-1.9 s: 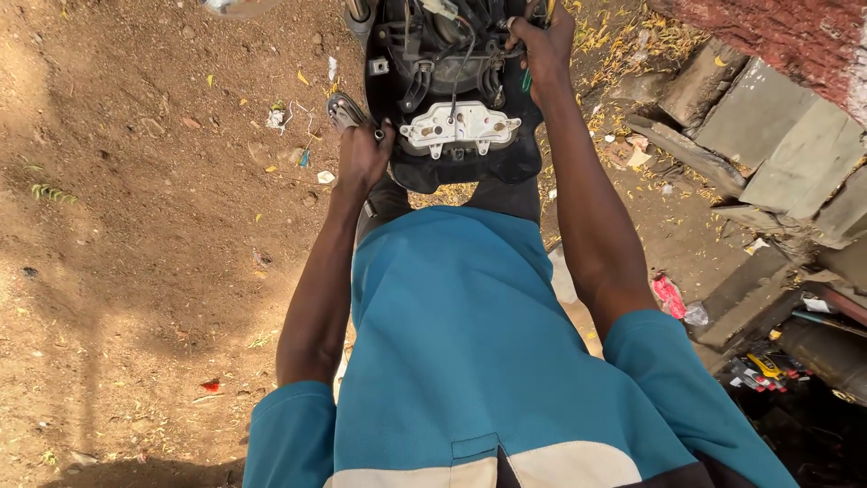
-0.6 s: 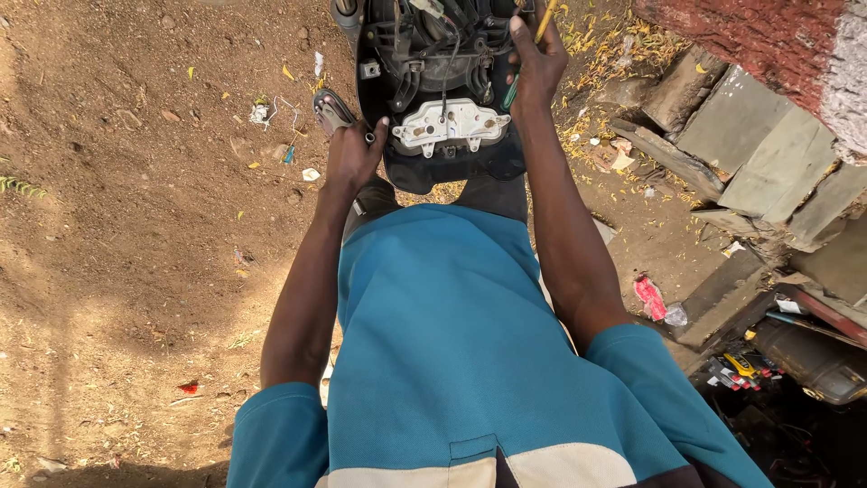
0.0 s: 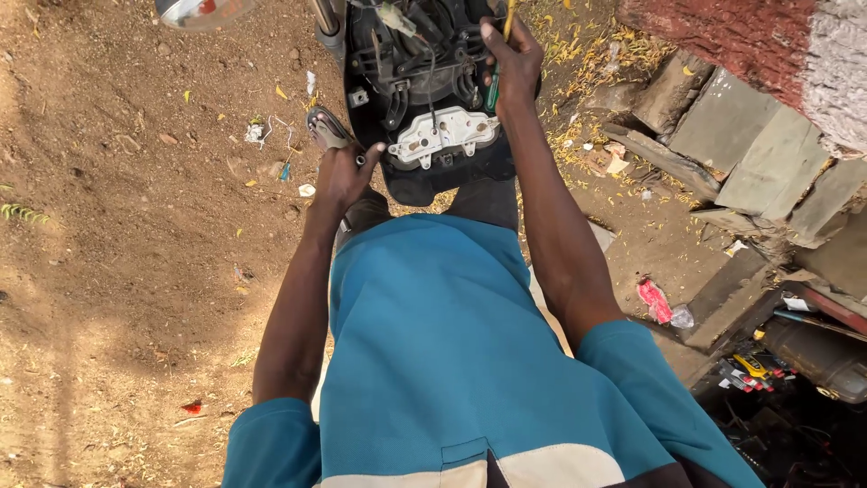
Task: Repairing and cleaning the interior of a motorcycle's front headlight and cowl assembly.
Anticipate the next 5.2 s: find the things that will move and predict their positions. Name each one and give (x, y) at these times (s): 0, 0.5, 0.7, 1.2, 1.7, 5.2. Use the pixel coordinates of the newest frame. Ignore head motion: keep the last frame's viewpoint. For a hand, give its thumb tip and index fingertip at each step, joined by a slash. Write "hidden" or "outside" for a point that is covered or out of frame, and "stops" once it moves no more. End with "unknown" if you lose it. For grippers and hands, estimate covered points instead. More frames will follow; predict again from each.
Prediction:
long yellow screwdriver with green handle: (508, 22) (547, 26) (566, 42) (485, 66) (580, 43) (573, 61)
metal T-handle socket wrench: (356, 163) (328, 173) (304, 205) (388, 158) (473, 167) hidden
left hand: (381, 145)/(362, 158) (355, 147)/(345, 147) (325, 167)/(324, 174) (336, 307)/(381, 230) (424, 287)/(414, 209) unknown
right hand: (485, 31)/(494, 10) (525, 38)/(536, 20) (538, 57)/(539, 45) (481, 114)/(451, 114) (543, 126)/(516, 120) (532, 113)/(520, 109)

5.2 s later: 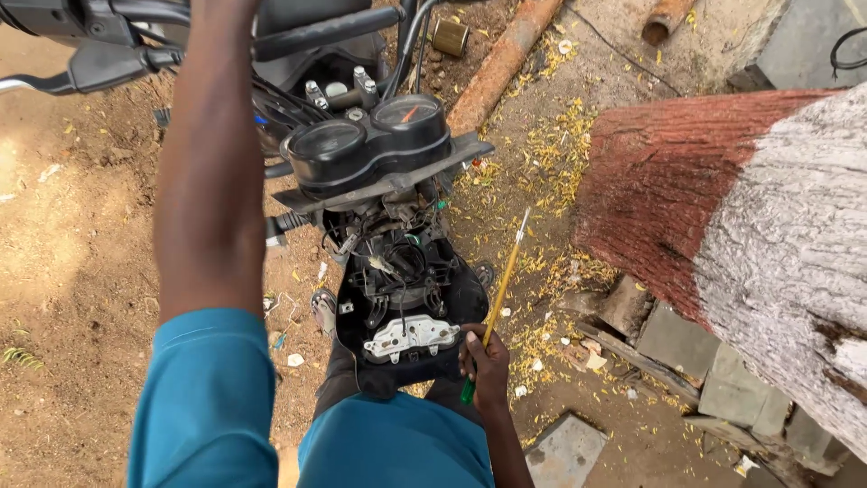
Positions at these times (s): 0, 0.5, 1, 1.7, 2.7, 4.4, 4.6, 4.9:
long yellow screwdriver with green handle: (500, 301) (495, 280) (471, 275) (487, 288) (524, 291) (505, 297) (501, 296) (499, 303)
right hand: (471, 334)/(463, 330) (469, 325)/(457, 328) (449, 311)/(436, 314) (465, 321)/(453, 319) (501, 323)/(496, 312) (474, 320)/(482, 309) (472, 322)/(480, 313) (471, 328)/(478, 317)

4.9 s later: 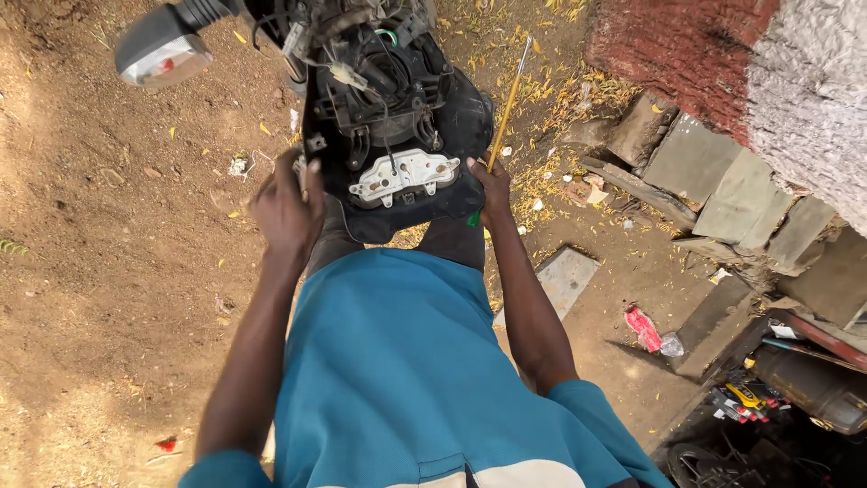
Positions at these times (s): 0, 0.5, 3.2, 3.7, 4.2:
long yellow screwdriver with green handle: (501, 129) (510, 152) (377, 400) (396, 385) (364, 421)
left hand: (317, 161)/(302, 149) (312, 174)/(289, 159) (468, 228)/(463, 220) (450, 319)/(444, 309) (429, 382)/(419, 383)
right hand: (469, 161)/(477, 149) (491, 173)/(487, 167) (355, 406)/(345, 401) (370, 399)/(369, 393) (345, 430)/(338, 422)

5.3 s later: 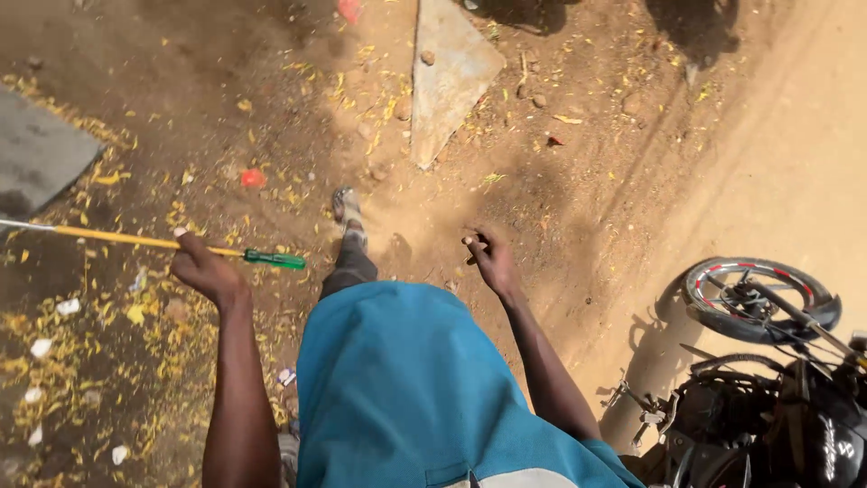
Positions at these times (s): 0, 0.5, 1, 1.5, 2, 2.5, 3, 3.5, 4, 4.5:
long yellow screwdriver with green handle: (142, 241) (310, 6) (353, 69) (419, 14) outside (399, 73) (380, 380) outside outside outside
maroon cloth rag: hidden hidden outside outside outside (439, 43) (396, 301) (255, 423) (279, 474) outside
left hand: (179, 230)/(215, 248) (322, 20)/(308, 58) (380, 78)/(380, 101) (438, 22)/(446, 42) outside (431, 75)/(418, 82) (390, 345)/(403, 339) (279, 480)/(296, 464) outside outside
right hand: (464, 240)/(469, 225) (517, 82)/(513, 77) outside outside outside outside (353, 257)/(343, 268) (209, 395)/(202, 393) (279, 465)/(282, 451) outside

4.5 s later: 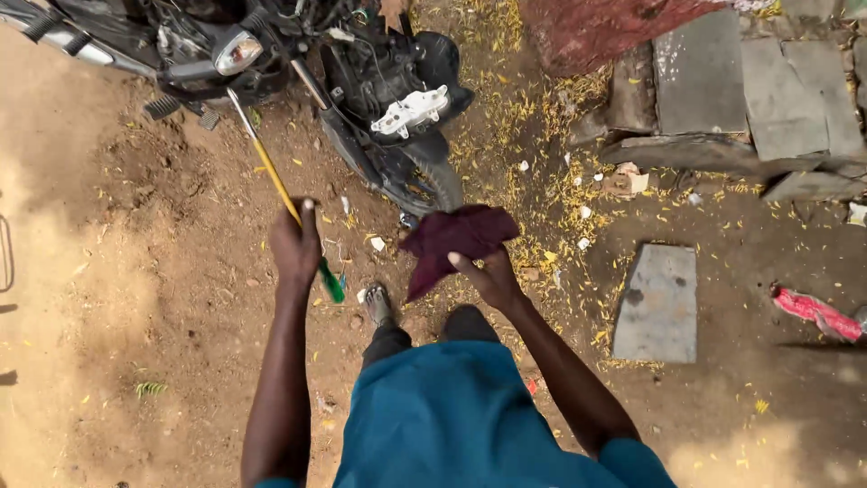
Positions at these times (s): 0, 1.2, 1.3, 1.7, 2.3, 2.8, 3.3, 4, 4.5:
long yellow screwdriver with green handle: (284, 194) outside outside outside outside outside outside outside outside
maroon cloth rag: (454, 241) outside outside outside outside outside outside outside outside
left hand: (310, 206)/(315, 207) outside outside outside outside outside outside outside outside
right hand: (455, 262)/(451, 254) outside outside outside outside outside outside outside outside

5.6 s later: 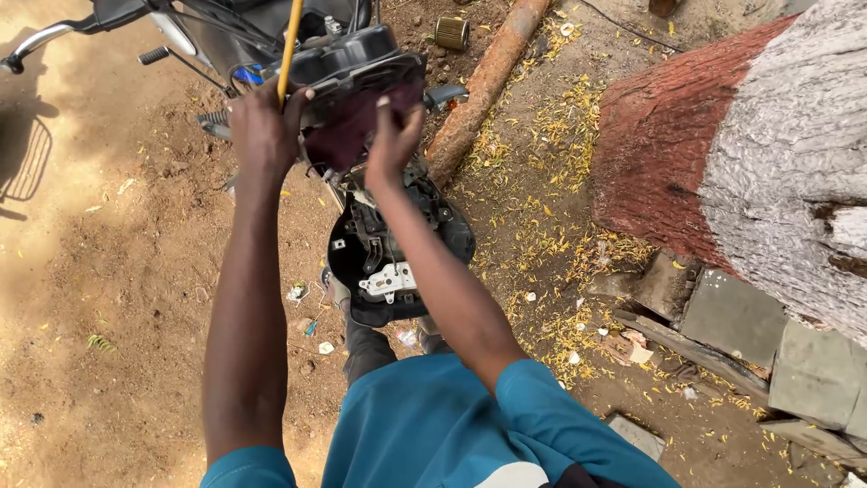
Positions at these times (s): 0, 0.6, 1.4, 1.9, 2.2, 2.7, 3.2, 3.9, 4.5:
long yellow screwdriver with green handle: (289, 52) (301, 58) (304, 57) (302, 77) (301, 86) (299, 106) (301, 100) (303, 91) (302, 89)
maroon cloth rag: (355, 129) (353, 113) (404, 115) (475, 139) (494, 123) (401, 110) (439, 122) (374, 128) (378, 127)
right hand: (373, 100)/(384, 97) (325, 121)/(353, 107) (418, 125)/(418, 108) (505, 126)/(508, 111) (505, 120)/(497, 115) (409, 140)/(407, 117) (445, 132)/(432, 128) (382, 155)/(386, 141) (378, 148)/(379, 139)

